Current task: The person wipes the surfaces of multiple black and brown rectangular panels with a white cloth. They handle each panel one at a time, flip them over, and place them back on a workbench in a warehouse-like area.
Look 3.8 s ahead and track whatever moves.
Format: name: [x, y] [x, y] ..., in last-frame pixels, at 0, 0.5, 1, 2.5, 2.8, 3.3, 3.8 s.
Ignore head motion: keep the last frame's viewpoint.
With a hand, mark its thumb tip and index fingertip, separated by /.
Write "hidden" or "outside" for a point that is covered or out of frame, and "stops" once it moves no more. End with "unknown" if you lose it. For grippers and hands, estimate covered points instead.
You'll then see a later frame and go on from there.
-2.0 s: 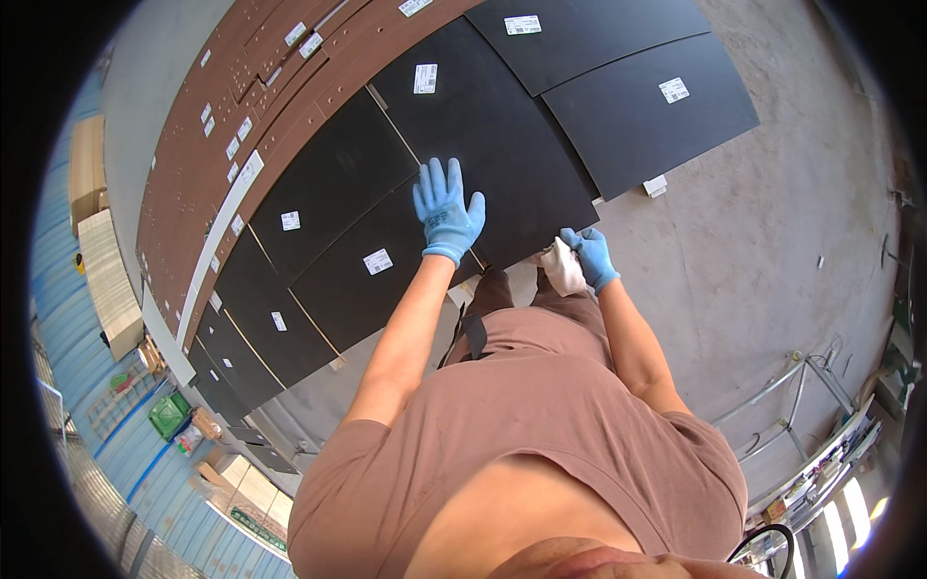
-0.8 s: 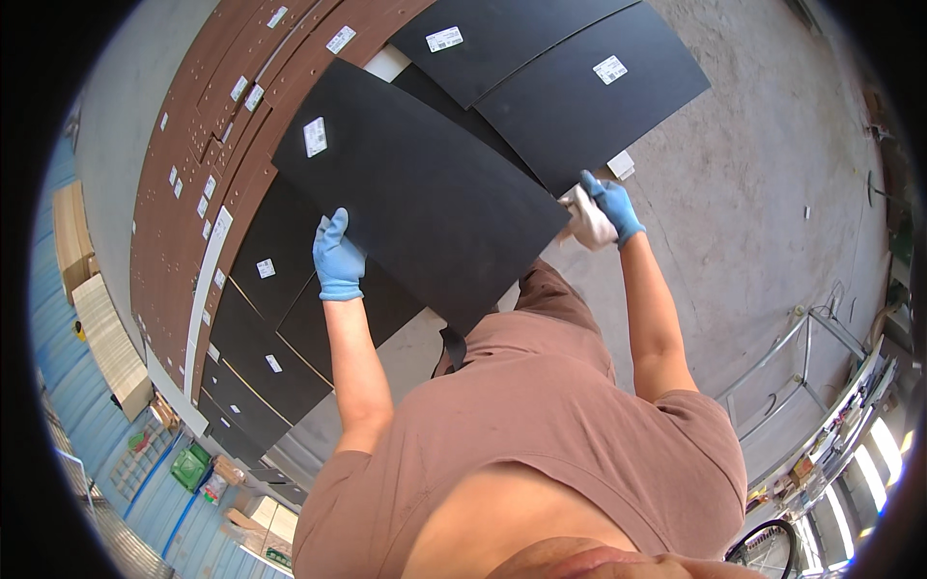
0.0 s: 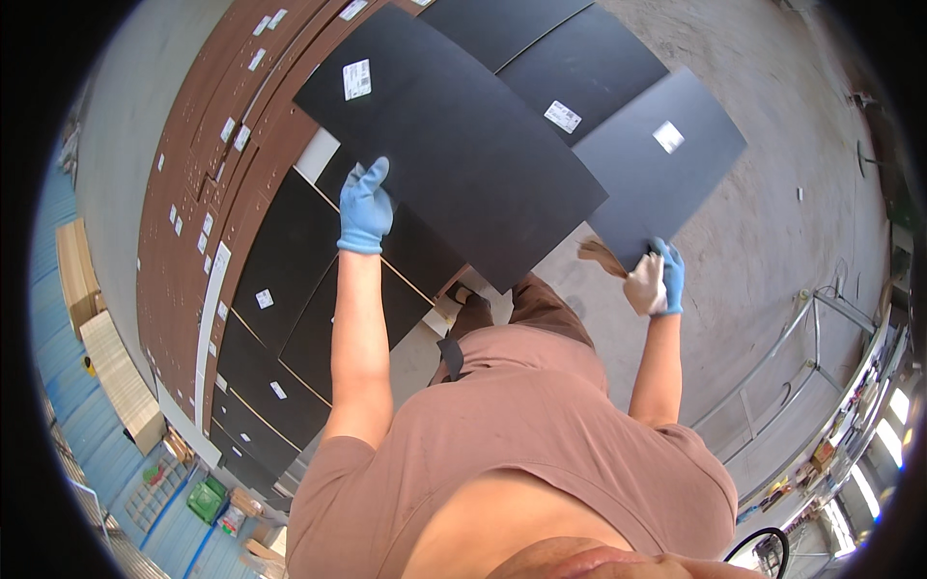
white cloth: [637, 281] [626, 338] [613, 333] [529, 241] [508, 253] [513, 310] [488, 292]
large black panel: [449, 145] [516, 132] [560, 108] [552, 105] stops
small black panel: [659, 162] [688, 257] [666, 247] [395, 198] [389, 202] [400, 197] [400, 192]
left hand: [378, 158]/[380, 148] [527, 51]/[519, 40] [561, 159]/[567, 107] [383, 228]/[374, 219] [404, 237]/[376, 226] [445, 231]/[401, 203] [443, 223]/[398, 198]
right hand: [652, 239]/[651, 246] [651, 312]/[651, 323] [635, 307]/[637, 320] [497, 213]/[507, 204] [506, 213]/[512, 211] [515, 269]/[522, 270] [491, 250]/[500, 265]

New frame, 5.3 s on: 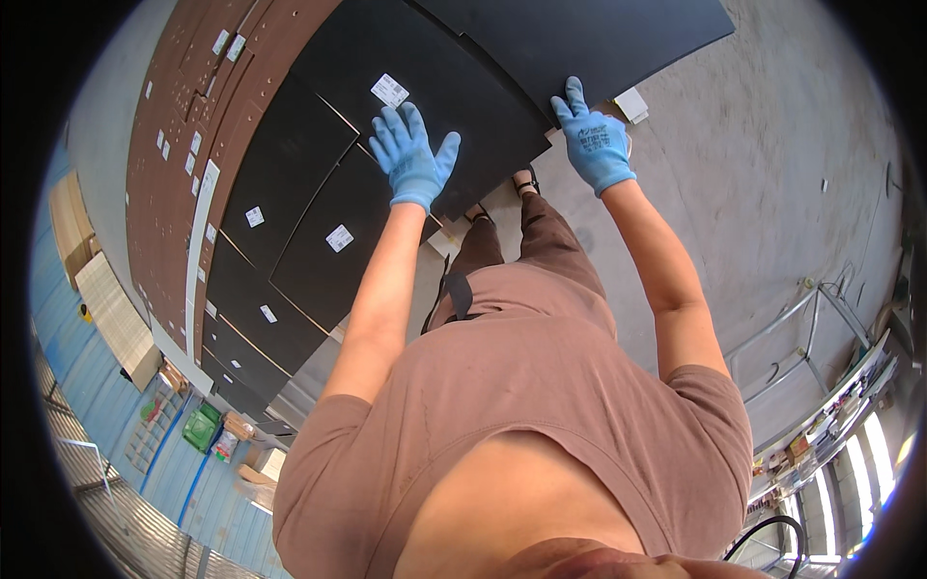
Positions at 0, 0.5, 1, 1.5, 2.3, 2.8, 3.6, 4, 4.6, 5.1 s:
white cloth: [623, 139] [605, 119] [591, 152] [421, 338] [263, 426] [378, 431] [270, 436] [263, 423] [285, 431] [274, 413]
left hand: [457, 136]/[407, 104] [456, 136]/[407, 104] [448, 130]/[396, 105] [419, 345]/[397, 331] [259, 428]/[256, 423] [369, 432]/[368, 427] [268, 444]/[268, 437] [284, 438]/[287, 433] [298, 440]/[300, 437] [323, 439]/[328, 447]
right hand: [584, 128]/[560, 102] [580, 134]/[559, 105] [597, 116]/[588, 84] [390, 322]/[380, 317] [288, 392]/[269, 389] [274, 333]/[253, 321] [268, 434]/[268, 429] [262, 425]/[262, 420] [280, 431]/[279, 425] [279, 413]/[271, 412]

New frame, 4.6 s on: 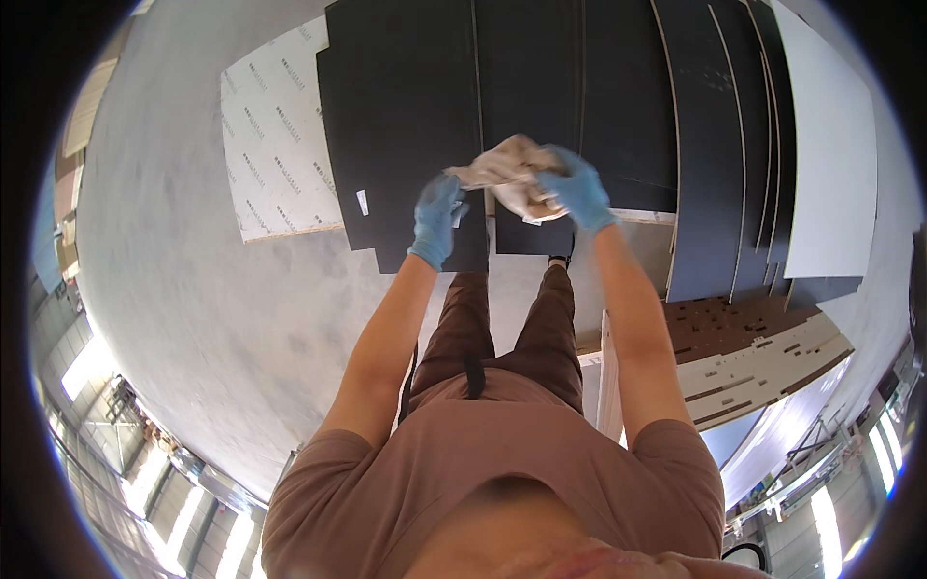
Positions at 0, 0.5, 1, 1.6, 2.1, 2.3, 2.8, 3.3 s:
white cloth: [516, 177] [570, 135] [572, 150] [614, 182] [647, 255] [821, 237] [713, 422] [681, 544]
black panel with brown reverse side: [414, 127] [414, 127] [417, 140] [296, 92] [339, 140] [522, 193] [798, 196] [728, 502]
left hand: [447, 184]/[447, 179] [407, 238]/[365, 224] [436, 253]/[439, 229] [235, 252]/[213, 225] [209, 509]/[197, 441] [251, 524]/[232, 467] outside [730, 559]/[731, 570]
right hand: [537, 174]/[543, 152] [565, 168]/[583, 134] [575, 167]/[590, 148] [628, 182]/[648, 161] [565, 339]/[644, 291] [733, 260]/[774, 242] [788, 441]/[786, 391] [712, 546]/[716, 546]

